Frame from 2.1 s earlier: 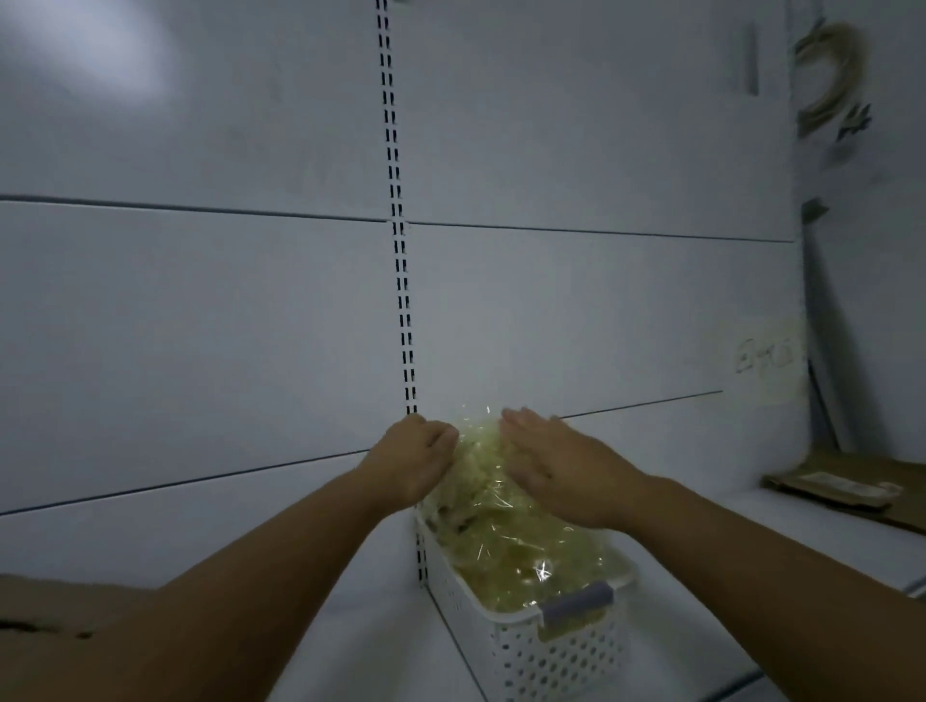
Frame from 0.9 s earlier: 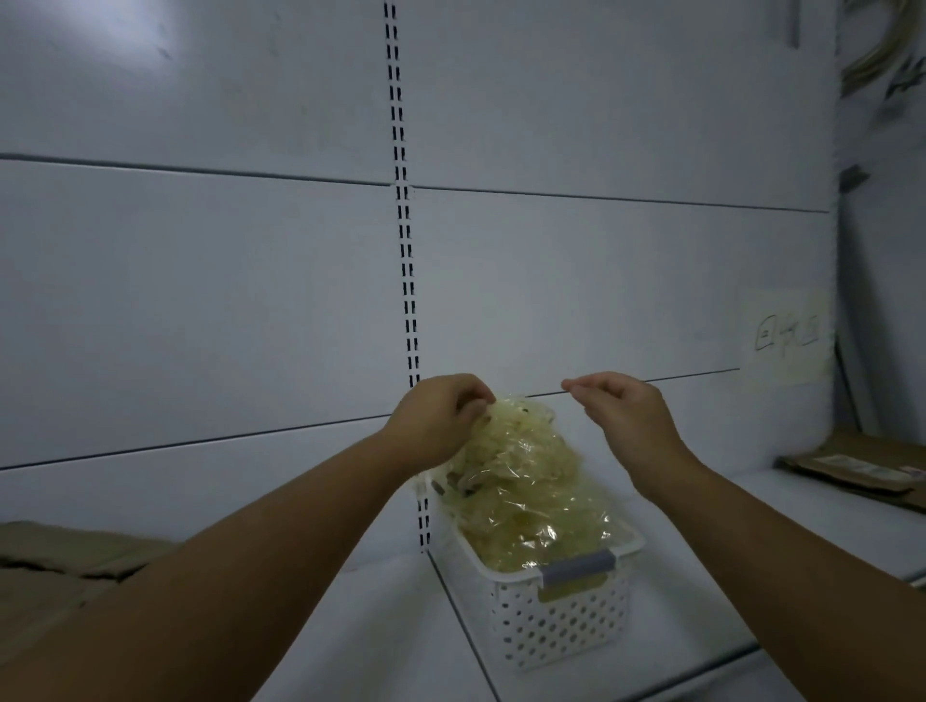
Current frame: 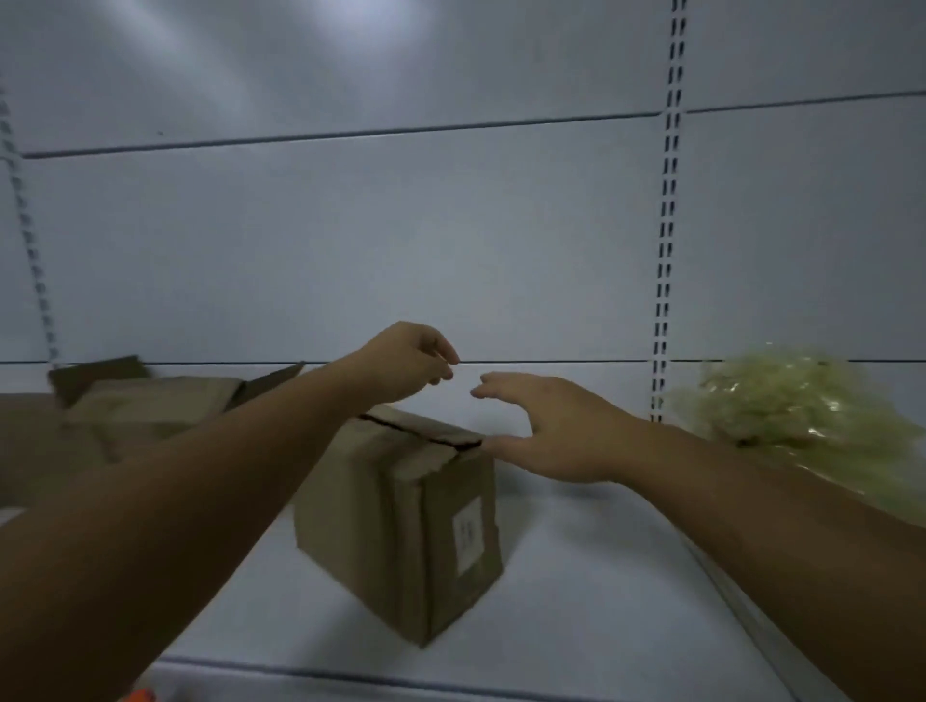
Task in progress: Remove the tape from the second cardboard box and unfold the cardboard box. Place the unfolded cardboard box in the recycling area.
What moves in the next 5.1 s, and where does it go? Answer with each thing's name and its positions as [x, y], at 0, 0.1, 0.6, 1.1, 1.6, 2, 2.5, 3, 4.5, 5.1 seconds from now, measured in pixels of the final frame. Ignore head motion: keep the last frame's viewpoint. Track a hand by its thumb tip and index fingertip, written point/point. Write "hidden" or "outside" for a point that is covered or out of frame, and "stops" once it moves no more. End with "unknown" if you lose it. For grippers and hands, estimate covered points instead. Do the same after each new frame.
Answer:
cardboard box with white shipping labels: [402, 521] [402, 521] [357, 513] [342, 478] [291, 520] [290, 548] [321, 550] [339, 573] hidden hidden
left hand: [446, 366]/[458, 364] [403, 389]/[417, 391] [366, 466]/[382, 454] [331, 490]/[357, 468] [334, 643]/[343, 539] [237, 514]/[217, 483] [213, 535]/[263, 491] [224, 592]/[283, 515] outside outside
right hand: [476, 435]/[464, 380] [452, 444]/[442, 394] [432, 447]/[438, 439] [403, 384]/[417, 413] [334, 472]/[367, 505] [326, 483]/[344, 507] [376, 470]/[373, 483] [423, 539]/[433, 510] unknown

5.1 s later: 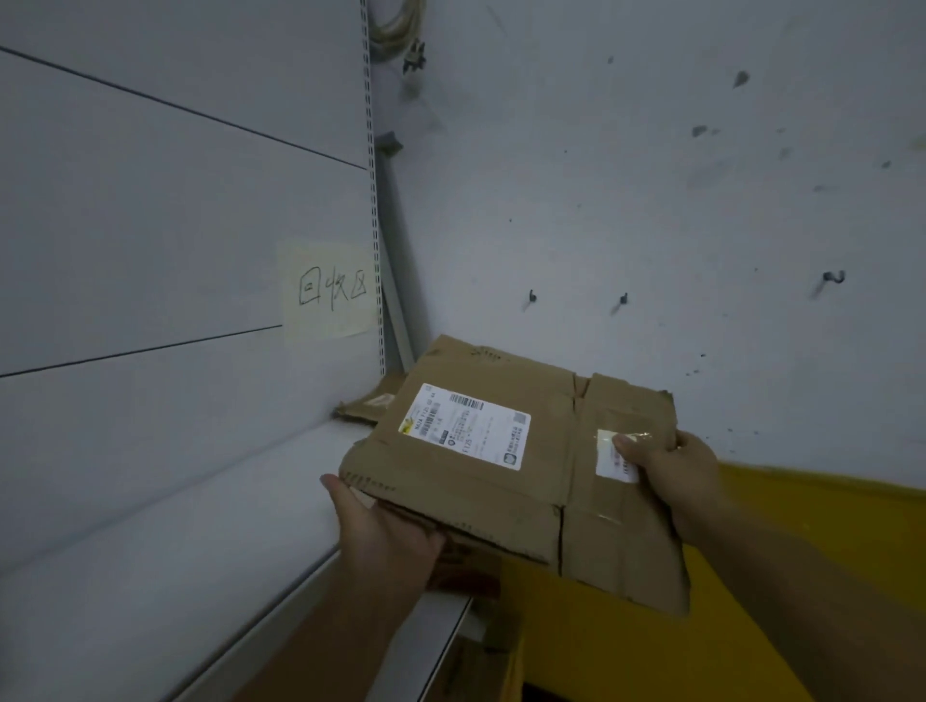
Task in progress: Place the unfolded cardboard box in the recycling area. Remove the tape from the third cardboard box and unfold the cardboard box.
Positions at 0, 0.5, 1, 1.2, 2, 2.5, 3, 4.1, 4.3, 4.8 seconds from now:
cardboard box with white shipping labels: [521, 466] [484, 407] [408, 374] [427, 387] [412, 420] [427, 421] [410, 447] hidden hidden hidden
left hand: [336, 462]/[416, 445] [441, 405]/[425, 392] [334, 371]/[331, 364] [344, 385]/[339, 385] [328, 457]/[300, 471] [340, 453]/[304, 463] unknown
right hand: [614, 434]/[630, 433] [550, 391]/[555, 398] [455, 332]/[446, 348] [426, 337]/[415, 356] [381, 410]/[384, 414] [381, 416]/[361, 408] outside unknown

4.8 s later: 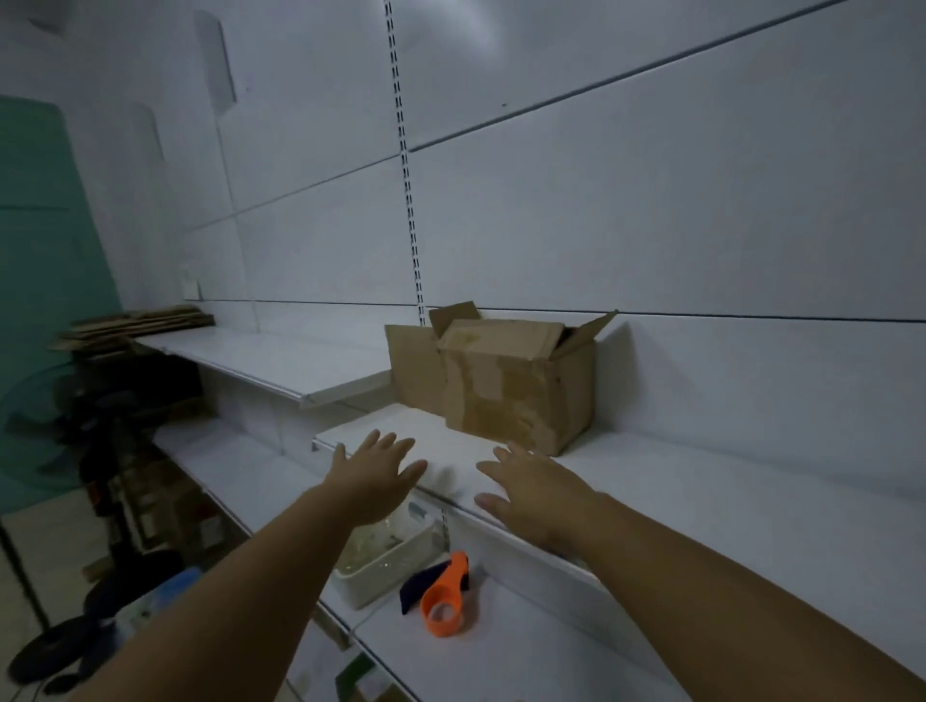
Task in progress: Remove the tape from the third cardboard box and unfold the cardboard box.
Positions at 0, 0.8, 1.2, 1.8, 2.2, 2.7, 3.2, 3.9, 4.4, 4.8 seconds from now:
cardboard box with brown tape stains: [518, 384] [519, 388] [563, 401] [548, 378] [539, 342] [549, 440] [550, 456] [545, 453] [542, 454] [511, 436]
strip of clear tape: hidden hidden hidden hidden [572, 387] [572, 387] [572, 387] [572, 387] [559, 383] [584, 366]
left hand: [425, 459]/[412, 434] [452, 405]/[454, 416] [466, 436]/[466, 420] [464, 422]/[468, 365] [448, 256]/[466, 260] [534, 329]/[536, 324] [577, 367]/[596, 354] [577, 371]/[595, 355] [579, 368]/[601, 359] [536, 362]/[573, 357]
right hand: [477, 492]/[476, 456] [566, 388]/[557, 400] [599, 377]/[608, 380] [580, 332]/[596, 365] [606, 265]/[608, 323] [613, 363]/[599, 362] [548, 440]/[554, 381] [576, 416]/[573, 409] [552, 354]/[553, 359] [573, 332]/[564, 329]

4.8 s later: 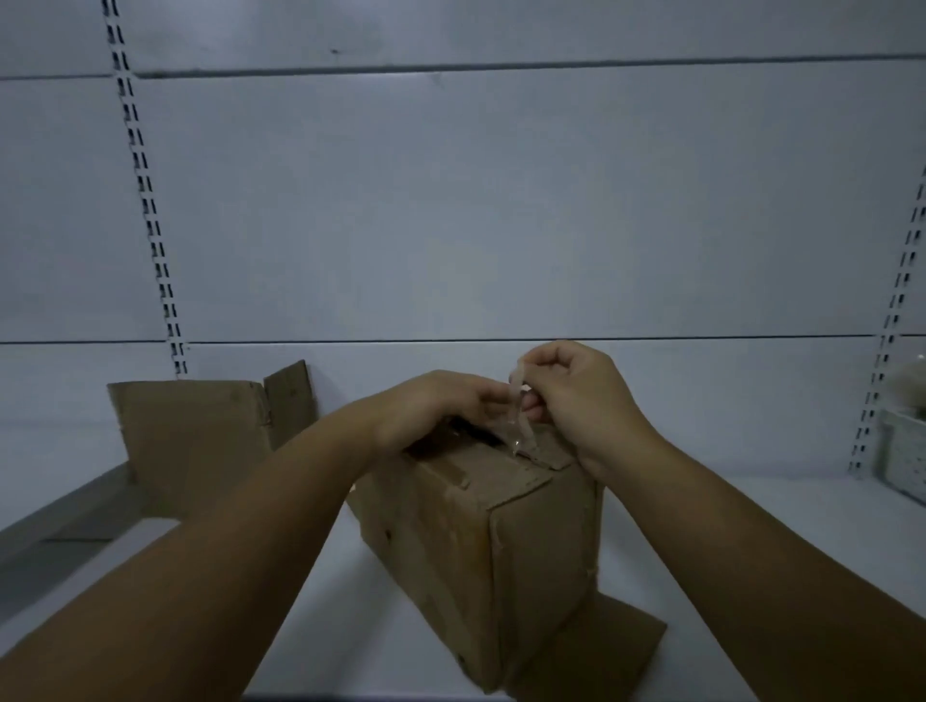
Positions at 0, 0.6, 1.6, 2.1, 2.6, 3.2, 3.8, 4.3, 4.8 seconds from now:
cardboard box with brown tape stains: [485, 547] [453, 526] [409, 501] [416, 500] [488, 496] stops
strip of clear tape: [521, 412] [404, 361] [368, 454] [224, 442] [551, 295] outside outside hidden hidden
left hand: [507, 426]/[537, 407] [389, 337]/[405, 335] [331, 476]/[320, 495] [212, 440]/[197, 457] [546, 311]/[550, 332] outside outside outside [502, 366]/[488, 381]
right hand: [519, 372]/[511, 370] [433, 449]/[452, 392] [400, 429]/[387, 411] [403, 422]/[395, 409] [587, 260]/[562, 260] outside outside outside [566, 380]/[551, 357]

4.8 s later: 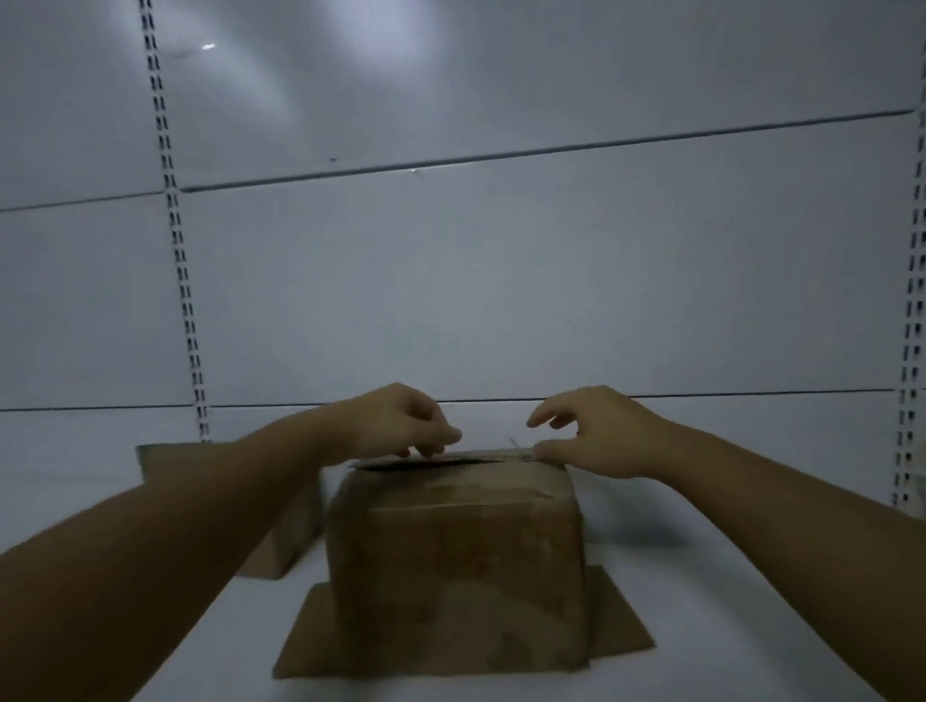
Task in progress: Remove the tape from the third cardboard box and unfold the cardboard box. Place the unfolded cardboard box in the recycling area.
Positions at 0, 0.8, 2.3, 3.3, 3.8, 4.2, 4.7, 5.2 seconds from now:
cardboard box with brown tape stains: [460, 564] [459, 562] [452, 645] outside hidden hidden hidden hidden
left hand: [461, 431]/[452, 444] [361, 688]/[406, 666] [345, 584]/[338, 597] [675, 548]/[706, 539] unknown
right hand: [528, 444]/[519, 419] [461, 459]/[499, 450] [459, 655]/[455, 658] outside unknown

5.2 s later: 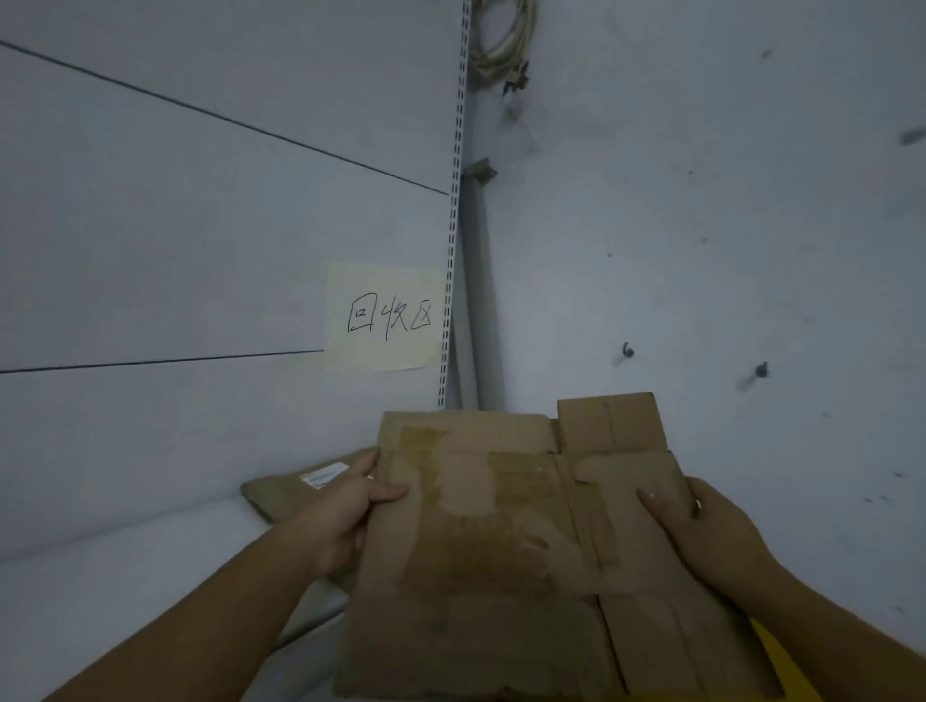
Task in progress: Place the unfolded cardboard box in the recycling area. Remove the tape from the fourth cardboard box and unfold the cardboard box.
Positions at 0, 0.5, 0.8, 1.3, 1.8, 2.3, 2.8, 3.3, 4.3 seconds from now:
cardboard box with brown tape stains: [535, 557] [467, 463] [443, 467] [439, 474] [381, 499] hidden hidden hidden hidden
left hand: [414, 489]/[417, 455] [368, 442]/[357, 424] [336, 466]/[312, 470] [325, 489]/[294, 507] unknown
right hand: [641, 481]/[659, 483] [508, 401]/[515, 413] [455, 428]/[463, 436] [453, 448]/[464, 460] outside unknown

